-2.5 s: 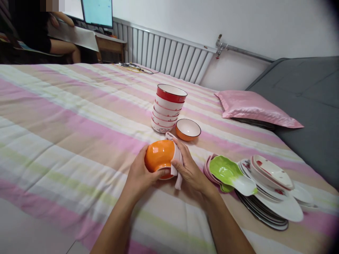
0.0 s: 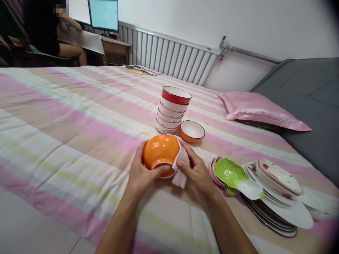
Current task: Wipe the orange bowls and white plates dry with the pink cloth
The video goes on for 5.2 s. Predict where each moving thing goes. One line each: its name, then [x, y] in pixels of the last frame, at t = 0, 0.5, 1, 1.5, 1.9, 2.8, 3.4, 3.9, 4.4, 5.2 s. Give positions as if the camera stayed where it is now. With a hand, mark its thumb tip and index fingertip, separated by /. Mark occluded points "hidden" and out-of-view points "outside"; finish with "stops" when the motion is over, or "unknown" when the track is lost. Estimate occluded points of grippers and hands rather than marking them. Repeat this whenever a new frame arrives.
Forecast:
orange bowl: [162, 155] [173, 163] [174, 163] [170, 159] [166, 156] [176, 160] [175, 162] [174, 161] [173, 159] [167, 153]
pink cloth: [181, 163] [189, 168] [191, 166] [188, 164] [185, 162] [193, 163] [188, 160] [188, 161] [188, 160] [187, 168]
left hand: [169, 164]/[149, 141] [176, 173]/[166, 147] [178, 173]/[171, 147] [171, 167]/[160, 144] [166, 161]/[152, 143] unknown
right hand: [177, 162]/[179, 139] [182, 167]/[179, 144] [185, 169]/[182, 144] [183, 165]/[184, 140] [180, 161]/[182, 139] [191, 166]/[185, 140] [181, 159]/[184, 140] [181, 164]/[182, 145] [181, 163]/[181, 145] [181, 157]/[182, 141]

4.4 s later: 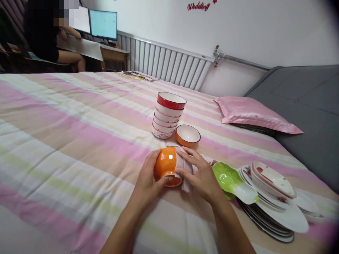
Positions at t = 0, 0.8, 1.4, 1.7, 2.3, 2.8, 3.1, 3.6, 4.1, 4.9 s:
orange bowl: [168, 164] [162, 159] [167, 164] [168, 166] [158, 165] [165, 169] [170, 167] [164, 161] [161, 157] [165, 152]
pink cloth: [183, 166] [182, 173] [182, 164] [181, 162] [177, 151] [172, 154] [180, 166] [179, 171] [175, 171] [176, 165]
left hand: [170, 173]/[162, 150] [162, 165]/[149, 148] [169, 173]/[159, 151] [169, 175]/[161, 152] [164, 173]/[158, 151] [170, 178]/[168, 154] [174, 176]/[166, 153] [166, 169]/[154, 149] [160, 162]/[147, 148] [156, 157]/[157, 154]
right hand: [176, 169]/[176, 150] [176, 163]/[178, 146] [175, 165]/[176, 150] [174, 165]/[172, 149] [165, 173]/[155, 161] [172, 164]/[165, 152] [183, 156]/[175, 147] [180, 157]/[180, 141] [175, 161]/[180, 144] [176, 162]/[186, 141]

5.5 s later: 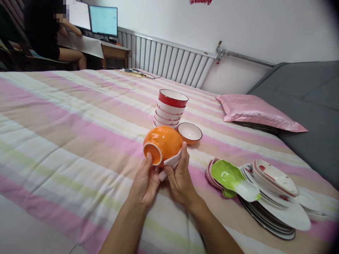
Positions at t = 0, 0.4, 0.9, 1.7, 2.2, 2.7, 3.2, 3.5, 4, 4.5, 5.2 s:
orange bowl: [163, 146] [165, 146] [165, 147] [165, 154] [174, 158] [183, 159] [182, 153] [187, 155] [181, 167] [175, 171] [171, 167]
pink cloth: [171, 164] [173, 165] [176, 165] [182, 162] [192, 160] [202, 168] [195, 172] [204, 169] [196, 174] [189, 173] [181, 168]
left hand: [151, 152]/[157, 149] [155, 153]/[157, 152] [159, 156]/[153, 150] [163, 164]/[151, 146] [172, 169]/[159, 153] [176, 167]/[167, 158] [174, 161]/[175, 156] [178, 164]/[181, 163] [180, 177]/[166, 185] [180, 186]/[174, 154] [175, 179]/[165, 153]
right hand: [166, 165]/[186, 144] [169, 164]/[188, 143] [174, 163]/[192, 142] [180, 162]/[188, 142] [190, 158]/[197, 137] [209, 150]/[206, 140] [209, 154]/[201, 145] [216, 147]/[205, 146] [195, 147]/[191, 152] [200, 156]/[182, 148] [186, 156]/[180, 148]

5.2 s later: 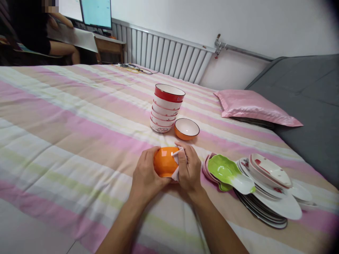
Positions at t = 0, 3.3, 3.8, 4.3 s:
orange bowl: [166, 162] [165, 155] [167, 155] [162, 152]
pink cloth: [177, 164] [183, 159] [180, 160] [176, 160]
left hand: [171, 174]/[160, 149] [163, 160]/[155, 144] [169, 173]/[168, 150] [162, 167]/[159, 146]
right hand: [182, 151]/[175, 144] [178, 159]/[185, 135] unknown

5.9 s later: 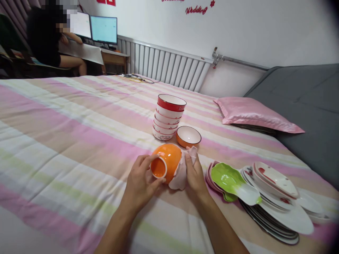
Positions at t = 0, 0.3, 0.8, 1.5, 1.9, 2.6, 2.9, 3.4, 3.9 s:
orange bowl: [166, 162] [165, 160] [158, 156] [158, 154] [161, 157] [160, 156] [158, 154] stops
pink cloth: [181, 171] [173, 175] [172, 158] [166, 168] [171, 172] [170, 167] [166, 164] [166, 174] [171, 183]
left hand: [163, 177]/[160, 157] [162, 177]/[162, 156] [154, 175]/[153, 154] [156, 169]/[148, 153] [159, 173]/[155, 154] [158, 171]/[153, 154] [155, 167]/[147, 153] [154, 165]/[145, 153] [153, 165]/[142, 154]
right hand: [188, 155]/[186, 146] [176, 163]/[183, 143] [159, 179]/[156, 158] [166, 172]/[167, 152] [174, 170]/[166, 153] [170, 176]/[157, 162] [168, 177]/[153, 168] [169, 181]/[154, 176] [178, 172]/[167, 167]

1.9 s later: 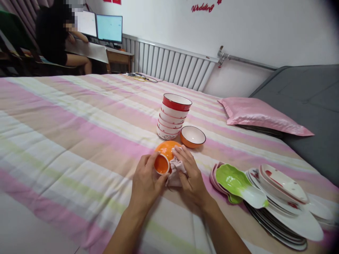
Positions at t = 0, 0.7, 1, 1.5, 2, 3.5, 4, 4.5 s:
pink cloth: [176, 171] [176, 166] [172, 163] [172, 173] [177, 182] [172, 173] [173, 172] [175, 174]
left hand: [164, 171]/[161, 153] [164, 170]/[159, 153] [160, 166]/[153, 152] [159, 164]/[150, 151] [158, 163]/[147, 152] [160, 165]/[148, 153] [159, 167]/[150, 153] [162, 170]/[154, 153]
right hand: [180, 169]/[173, 152] [176, 175]/[163, 161] [174, 176]/[159, 166] [175, 180]/[160, 175] [184, 172]/[174, 166] [177, 164]/[181, 152] [183, 159]/[184, 158] [181, 161]/[179, 153]

